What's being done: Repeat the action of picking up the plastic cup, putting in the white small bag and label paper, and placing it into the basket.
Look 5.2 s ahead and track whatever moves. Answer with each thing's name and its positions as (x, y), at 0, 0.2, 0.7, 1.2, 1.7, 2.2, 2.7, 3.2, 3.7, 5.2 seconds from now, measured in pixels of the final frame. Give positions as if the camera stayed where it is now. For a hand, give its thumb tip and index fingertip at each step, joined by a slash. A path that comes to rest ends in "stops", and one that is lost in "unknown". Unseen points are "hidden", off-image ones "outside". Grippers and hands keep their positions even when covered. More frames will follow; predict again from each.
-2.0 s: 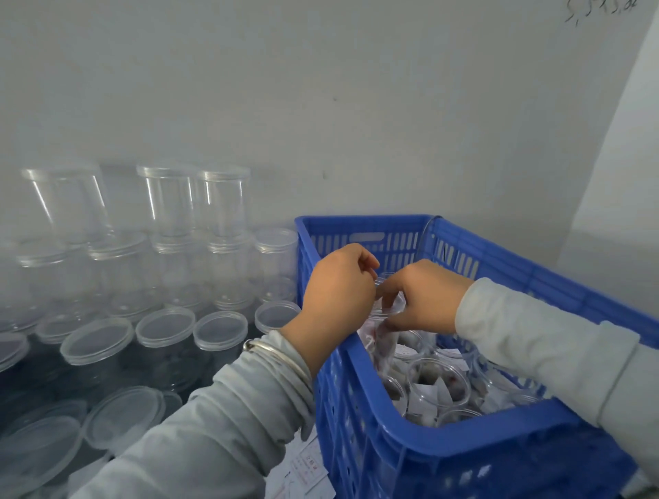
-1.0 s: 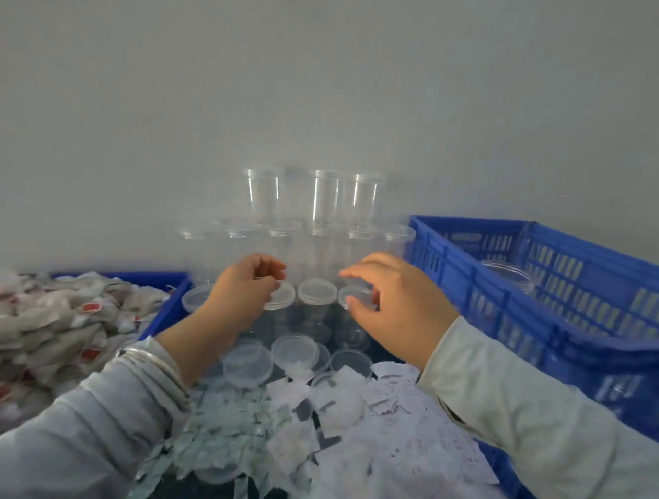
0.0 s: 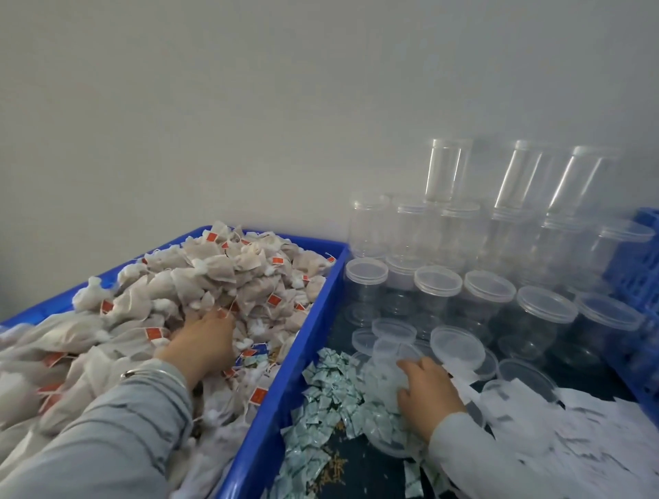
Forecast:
clear plastic jar: (432, 307) (432, 307) (432, 307) (430, 306) (434, 300) (427, 389) (431, 397) (482, 397) (358, 433) (359, 431)
translucent jar lid: (438, 280) (438, 280) (438, 280) (434, 278) (438, 264) (408, 378) (396, 393) (396, 331) stops
translucent jar lid: (396, 360) (400, 362) (427, 358) stops
left hand: (230, 347)/(232, 320) (218, 341)/(221, 297) (241, 320)/(227, 328) (259, 325)/(239, 339) (296, 300)/(286, 290) (458, 436)/(435, 318) (410, 337)/(398, 381) (330, 332)/(334, 329) (247, 332)/(248, 317) (331, 310)/(336, 316)
right hand: (405, 381)/(395, 351) (408, 379)/(399, 360) (440, 323)/(439, 302) (421, 287)/(457, 265) (419, 283)/(464, 235) (403, 450)/(408, 319) (434, 437)/(443, 354) (444, 429)/(509, 362) (321, 498)/(385, 379) (323, 493)/(366, 387)

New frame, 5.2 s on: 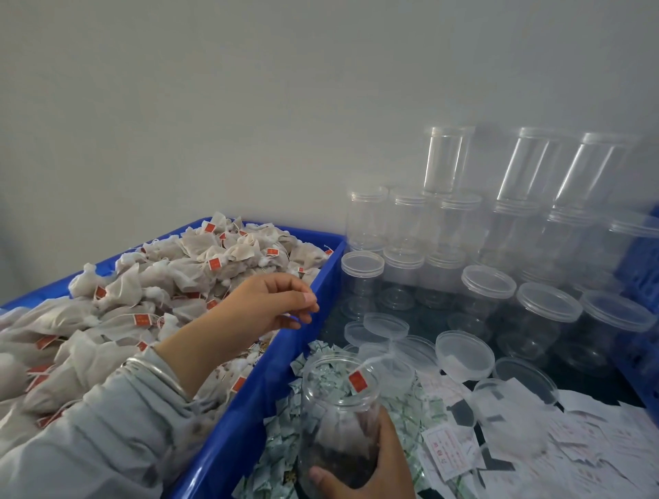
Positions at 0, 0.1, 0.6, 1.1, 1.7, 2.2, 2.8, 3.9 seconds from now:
white tea bag with red tag: (342, 424) (342, 428) (345, 447) (344, 440) (344, 440) hidden hidden hidden
white tea bag with red tag: hidden hidden hidden (228, 296) (326, 356) (331, 451) (327, 451) (325, 458)
white tea bag with red tag: hidden hidden hidden hidden hidden hidden (247, 329) (328, 433)
left hand: (312, 301)/(315, 307) (294, 288)/(297, 292) (211, 338)/(212, 311) (230, 288)/(219, 300) (326, 331)/(328, 326) (231, 286)/(237, 287) (231, 341)/(241, 344) (324, 329)/(325, 311)
right hand: (294, 484)/(346, 380) (295, 496)/(344, 390) outside/(347, 389) outside/(346, 382) (283, 495)/(340, 390) (312, 472)/(348, 394) outside/(343, 387) outside/(348, 387)

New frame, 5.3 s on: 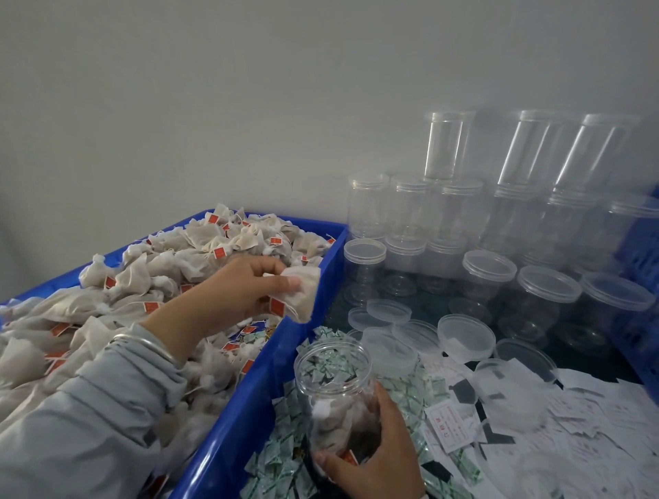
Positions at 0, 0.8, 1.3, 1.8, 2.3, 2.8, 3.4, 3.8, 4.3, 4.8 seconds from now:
clear plastic jar: (339, 405) (340, 401) (340, 404) (342, 403) (337, 404) (337, 403) (392, 381) stops
white tea bag with red tag: (295, 292) (349, 421) (348, 424) (351, 423) (348, 424) (348, 423) hidden hidden hidden hidden
white tea bag with red tag: hidden hidden hidden (214, 310) (262, 294) (338, 383) (394, 377) (392, 380) stops
small green desiccant packet: hidden hidden hidden hidden hidden hidden hidden hidden (339, 319) (395, 352)
left hand: (300, 288)/(295, 290) (267, 277)/(267, 281) (216, 316)/(222, 294) (202, 299)/(199, 302) (267, 283)/(284, 254) (318, 335)/(337, 316) (320, 374)/(338, 379) (314, 397)/(323, 390) (325, 306)/(336, 312) (412, 374)/(392, 311)
right hand: (304, 472)/(365, 368) (306, 464)/(362, 374) (305, 473)/(356, 374) (302, 473)/(358, 375) (308, 469)/(363, 370) (304, 468)/(354, 372) (345, 419)/(412, 364) (346, 423)/(416, 365) (347, 421)/(412, 364) (348, 423)/(406, 360)

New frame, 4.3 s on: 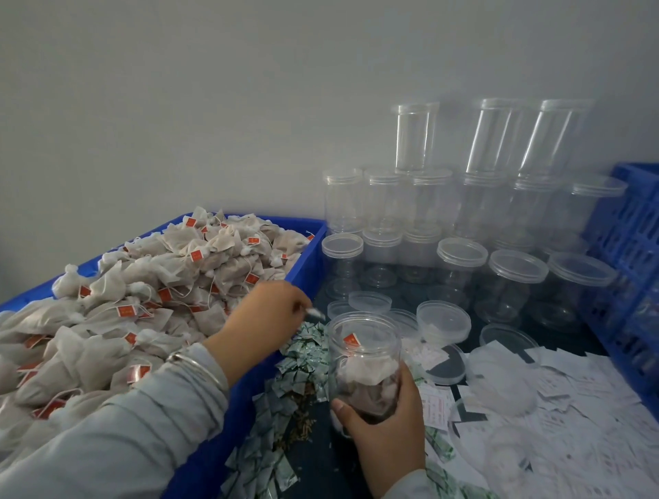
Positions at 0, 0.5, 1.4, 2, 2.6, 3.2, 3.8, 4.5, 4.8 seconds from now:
clear plastic jar: (364, 370) (361, 367) (350, 366) (350, 370) (355, 382) (419, 360) outside outside hidden
small green desiccant packet: (315, 313) (366, 340) (358, 341) (362, 352) (365, 362) (428, 336) hidden hidden hidden
white paper label: (435, 405) (435, 405) (417, 408) (407, 419) (402, 400) (451, 368) outside outside hidden
left hand: (300, 301)/(311, 306) (377, 360)/(363, 300) (378, 379)/(362, 315) (374, 387)/(364, 319) (377, 409)/(374, 330) (451, 403)/(437, 303) outside (628, 335)/(649, 313) unknown
right hand: (323, 410)/(386, 351) (321, 412)/(380, 347) (408, 408)/(411, 412) (404, 401)/(396, 403) (399, 350)/(384, 329) (437, 379)/(420, 337) outside outside unknown

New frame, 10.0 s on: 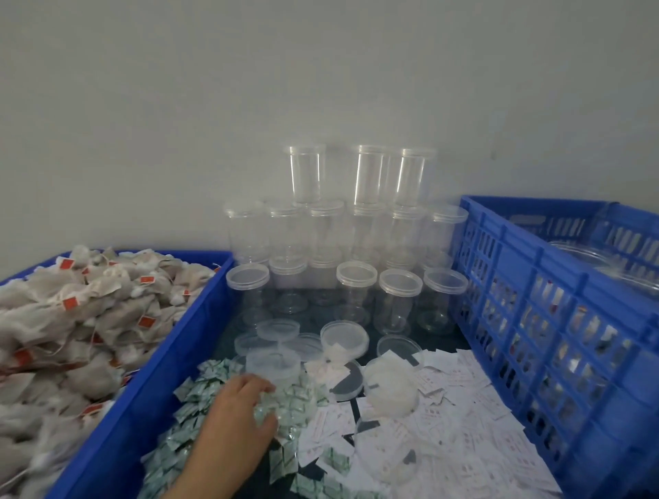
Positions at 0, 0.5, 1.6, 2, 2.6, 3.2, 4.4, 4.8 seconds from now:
clear plastic jar: (252, 301) hidden hidden (268, 383) (292, 378) (323, 395) (173, 478) (169, 479)
translucent jar lid: (247, 276) hidden hidden (222, 391) (228, 393) (227, 328) (191, 334) (191, 334)

